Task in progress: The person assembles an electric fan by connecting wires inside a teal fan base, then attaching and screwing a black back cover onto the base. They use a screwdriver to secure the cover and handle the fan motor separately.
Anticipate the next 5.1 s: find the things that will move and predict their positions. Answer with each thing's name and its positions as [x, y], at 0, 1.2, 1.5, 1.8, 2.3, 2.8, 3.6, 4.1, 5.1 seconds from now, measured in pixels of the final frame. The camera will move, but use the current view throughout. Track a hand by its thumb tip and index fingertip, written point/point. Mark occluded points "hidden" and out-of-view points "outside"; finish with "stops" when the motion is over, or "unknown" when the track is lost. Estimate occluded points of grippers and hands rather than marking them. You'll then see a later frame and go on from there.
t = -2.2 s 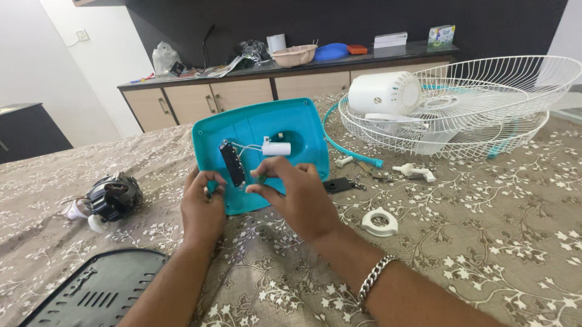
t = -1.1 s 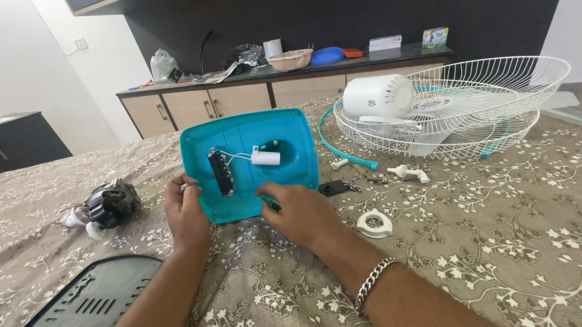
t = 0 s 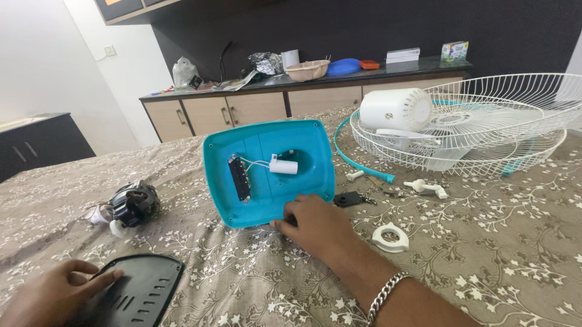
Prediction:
black vented cover: [132, 292] [145, 287] [147, 292] stops
left hand: [115, 274]/[90, 278] [132, 239]/[121, 265] [182, 203]/[170, 243] [282, 179]/[265, 203] [212, 219]/[204, 227] [126, 281]/[113, 272] [111, 291]/[115, 268] [161, 223]/[152, 203] [143, 262]/[133, 253]
right hand: [276, 226]/[291, 223] [275, 195]/[287, 204] [301, 184]/[275, 198] [298, 196]/[267, 210] [296, 196]/[282, 197] [295, 194]/[283, 194] [296, 191]/[284, 194] [290, 190]/[271, 199] [292, 199]/[295, 210]

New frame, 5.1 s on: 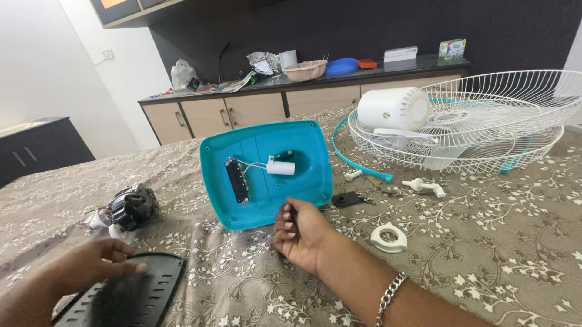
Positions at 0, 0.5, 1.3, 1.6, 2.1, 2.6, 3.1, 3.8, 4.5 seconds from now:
black vented cover: [127, 294] [127, 294] [127, 294] [127, 294] [127, 294] [127, 294] [148, 296] [122, 270] [117, 213]
green screwdriver: hidden hidden [320, 232] [320, 232] [320, 232] [320, 232] [302, 227] [404, 196] [413, 217]
bunch of small screws: [288, 218] [289, 218] hidden hidden hidden hidden [368, 198] stops
left hand: [140, 266]/[129, 258] [152, 248]/[150, 247] [291, 177]/[283, 176] [326, 192]/[320, 186] [353, 214]/[351, 204] [257, 237]/[238, 244] [187, 242]/[174, 251] [155, 188]/[153, 226] [16, 191]/[32, 167]
right hand: [287, 199]/[290, 210] [291, 195]/[283, 205] [329, 168]/[336, 183] [356, 188]/[357, 196] [364, 208]/[368, 201] [313, 216]/[330, 212] [298, 241]/[303, 220] [378, 188]/[377, 181] [273, 201]/[275, 230]

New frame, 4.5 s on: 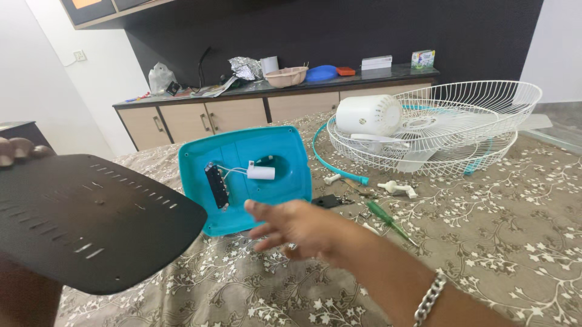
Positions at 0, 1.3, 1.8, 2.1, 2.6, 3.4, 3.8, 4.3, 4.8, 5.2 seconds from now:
black vented cover: [96, 218] [241, 178] [253, 126] [248, 158] [244, 178] [243, 179] [245, 183] [238, 185] stops
left hand: outside/[4, 173] [167, 172]/[157, 163] [229, 184]/[231, 176] [186, 169]/[189, 154] [187, 180]/[174, 171] [182, 178]/[186, 176] [178, 182]/[185, 178] [197, 182]/[190, 184] [211, 189]/[193, 181] [215, 199]/[197, 185]
right hand: [254, 205]/[257, 234] [298, 158]/[304, 144] [277, 182]/[283, 171] [309, 161]/[321, 141] [309, 175]/[313, 168] [306, 171]/[316, 161] [303, 159]/[304, 158] [295, 168]/[302, 160] [318, 177]/[323, 177] [359, 213]/[359, 204]

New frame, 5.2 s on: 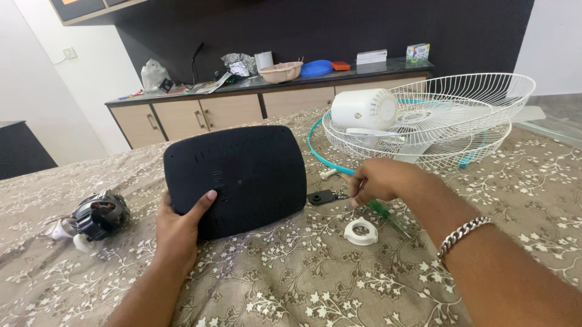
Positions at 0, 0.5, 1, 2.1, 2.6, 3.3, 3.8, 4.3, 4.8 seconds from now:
green screwdriver: [387, 215] [387, 215] [387, 215] [387, 215] [387, 215] [300, 125] [303, 134] [304, 138] [309, 141]
small silver screw: hidden hidden [288, 140] [284, 126] [280, 128] [279, 126] [284, 131] [276, 132] [282, 139]
left hand: [211, 194]/[192, 180] [211, 194]/[191, 181] [210, 192]/[190, 180] [202, 189]/[191, 178] [201, 188]/[190, 178] [198, 188]/[185, 179] [196, 187]/[189, 173] [162, 186]/[176, 181] [156, 187]/[180, 179]
right hand: [357, 206]/[357, 197] [337, 190]/[339, 189] [289, 146]/[290, 142] [284, 128]/[291, 130] [357, 194]/[376, 193] [293, 130]/[297, 119] [289, 137]/[298, 127] [290, 141]/[296, 130] [293, 143]/[301, 133]

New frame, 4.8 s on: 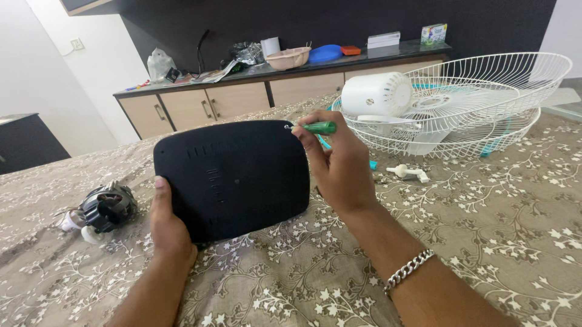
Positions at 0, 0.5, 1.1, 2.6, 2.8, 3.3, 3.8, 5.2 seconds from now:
black vented cover: [234, 181] [232, 184] [230, 184] [232, 181] [232, 180] [253, 165] stops
green screwdriver: [316, 128] [315, 129] [310, 131] hidden [286, 123] hidden hidden [327, 111]
small silver screw: [286, 126] [284, 128] [284, 130] hidden [281, 123] hidden hidden [303, 117]
left hand: [157, 179]/[182, 171] [152, 180]/[181, 166] [139, 185]/[170, 173] [146, 182]/[173, 171] [147, 182]/[172, 171] [213, 183]/[199, 176] [198, 179]/[201, 166] [197, 179]/[198, 166]
right hand: [298, 130]/[307, 120] [296, 135]/[307, 123] [289, 137]/[304, 123] [287, 137]/[272, 108] [288, 130]/[276, 95] [296, 130]/[285, 97] [298, 128]/[283, 102] [311, 124]/[298, 95]

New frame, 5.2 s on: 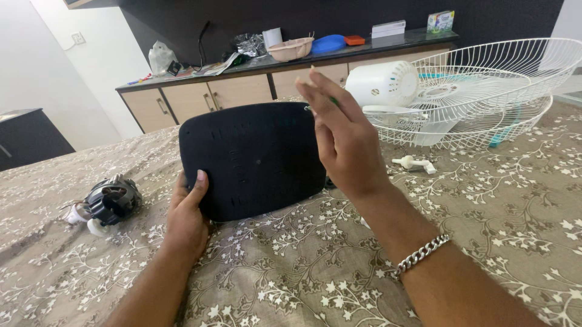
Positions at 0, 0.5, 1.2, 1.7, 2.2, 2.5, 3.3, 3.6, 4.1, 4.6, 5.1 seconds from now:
black vented cover: [255, 161] [256, 163] [257, 164] [256, 162] [255, 162] [255, 163] [254, 163] [255, 162] [252, 163] [240, 165] [239, 163]
green screwdriver: [331, 102] [324, 124] [323, 104] [318, 107] [314, 110] [321, 104] hidden hidden [319, 110] [369, 165] [365, 176]
small silver screw: [306, 108] [309, 111] [310, 113] [309, 110] [308, 110] [308, 110] [308, 109] [309, 109] [296, 111] [289, 113] [288, 111]
left hand: [200, 172]/[201, 159] [200, 174]/[206, 162] [203, 174]/[207, 162] [202, 173]/[206, 160] [201, 173]/[202, 163] [200, 173]/[202, 162] [199, 173]/[204, 162] [200, 173]/[205, 162] [198, 174]/[200, 164] [189, 174]/[191, 164] [188, 174]/[189, 167]
right hand: [314, 115]/[301, 85] [305, 119]/[309, 99] [316, 109]/[319, 75] [319, 108]/[312, 80] [317, 111]/[306, 79] [329, 112]/[322, 77] [310, 115]/[300, 100] [315, 119]/[301, 91] [301, 112]/[311, 106] [352, 184]/[363, 183] [360, 198]/[367, 192]

